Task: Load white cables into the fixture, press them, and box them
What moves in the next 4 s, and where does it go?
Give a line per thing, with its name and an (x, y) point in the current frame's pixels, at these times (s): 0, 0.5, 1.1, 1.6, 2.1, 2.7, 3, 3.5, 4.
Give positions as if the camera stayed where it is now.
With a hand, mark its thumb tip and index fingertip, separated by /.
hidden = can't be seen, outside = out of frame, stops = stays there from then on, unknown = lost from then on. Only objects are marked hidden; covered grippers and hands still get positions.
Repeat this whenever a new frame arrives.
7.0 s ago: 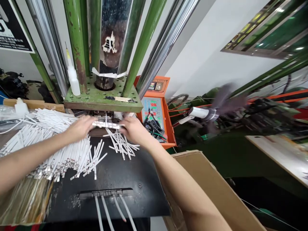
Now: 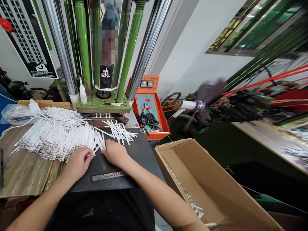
slotted metal fixture bar: (111, 175) (111, 175) (111, 175) (122, 169) (129, 167) (122, 170) (120, 170) (117, 170) (113, 171)
set of four white cables: hidden hidden hidden (120, 174) (128, 177) (122, 179) (121, 177) (119, 176) (117, 176)
left hand: (91, 156)/(91, 157) (83, 160)/(87, 156) (109, 172)/(113, 172) (112, 173)/(115, 173) (114, 172)/(119, 173) (107, 174)/(115, 173) (106, 172)/(110, 173) unknown
right hand: (102, 151)/(107, 146) (130, 151)/(128, 153) (140, 149)/(137, 152) (129, 172)/(128, 176) (136, 167)/(132, 170) (129, 174)/(124, 169) (127, 174)/(123, 166) (129, 163)/(127, 155) (116, 150)/(118, 149)

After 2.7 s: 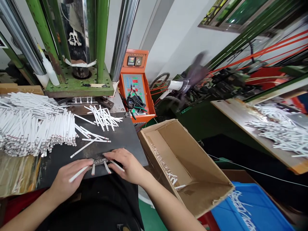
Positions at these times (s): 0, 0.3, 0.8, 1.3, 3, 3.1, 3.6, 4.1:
slotted metal fixture bar: (83, 104) (83, 104) (83, 104) (83, 104) (87, 106) (95, 115) (113, 138) (116, 147)
set of four white cables: (83, 100) (83, 100) (83, 100) (83, 100) (84, 92) (92, 96) (115, 121) (127, 106)
right hand: (108, 163)/(103, 159) (107, 162)/(103, 155) (110, 150)/(108, 142) (97, 139)/(99, 137) (104, 102)/(99, 100) (112, 112)/(109, 112) (108, 117)/(107, 119) (123, 97)/(122, 103)

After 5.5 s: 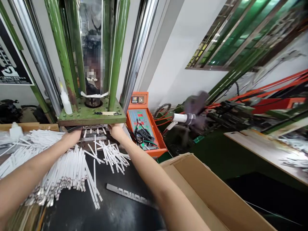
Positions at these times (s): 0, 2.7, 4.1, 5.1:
slotted metal fixture bar: (131, 195) (131, 195) (131, 195) (115, 224)
slotted metal fixture bar: (94, 128) (97, 142) stops
right hand: (109, 126)/(104, 122) (146, 226)/(147, 197) (135, 204)/(131, 207) (100, 203)/(96, 200)

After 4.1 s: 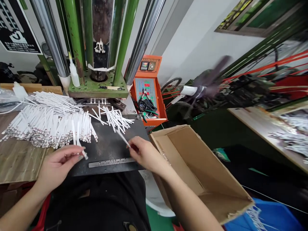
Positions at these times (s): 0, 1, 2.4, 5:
slotted metal fixture bar: (112, 162) (114, 163) (113, 161) (97, 104)
slotted metal fixture bar: (98, 105) (98, 105) (98, 105) (130, 142)
set of four white cables: hidden (112, 179) (115, 174) (98, 97)
left hand: (80, 157)/(81, 150) (103, 165)/(109, 167) (104, 164)/(109, 163) (115, 135)/(117, 136)
right hand: (130, 150)/(127, 152) (101, 149)/(98, 147) (123, 163)/(121, 169) unknown

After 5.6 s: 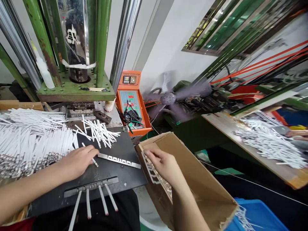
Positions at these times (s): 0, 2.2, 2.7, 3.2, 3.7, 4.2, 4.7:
slotted metal fixture bar: (118, 160) (119, 159) (119, 159) (116, 159) (95, 179) (94, 181) (90, 182)
short white cable: (91, 157) (91, 157) (91, 157) (91, 157) (91, 157) (105, 156) (102, 191)
right hand: (145, 152)/(143, 154) (125, 184)/(121, 182) (125, 183)/(123, 177) (124, 171)/(123, 163) (106, 181)/(105, 178) (118, 166)/(114, 167) (106, 183)/(101, 184)

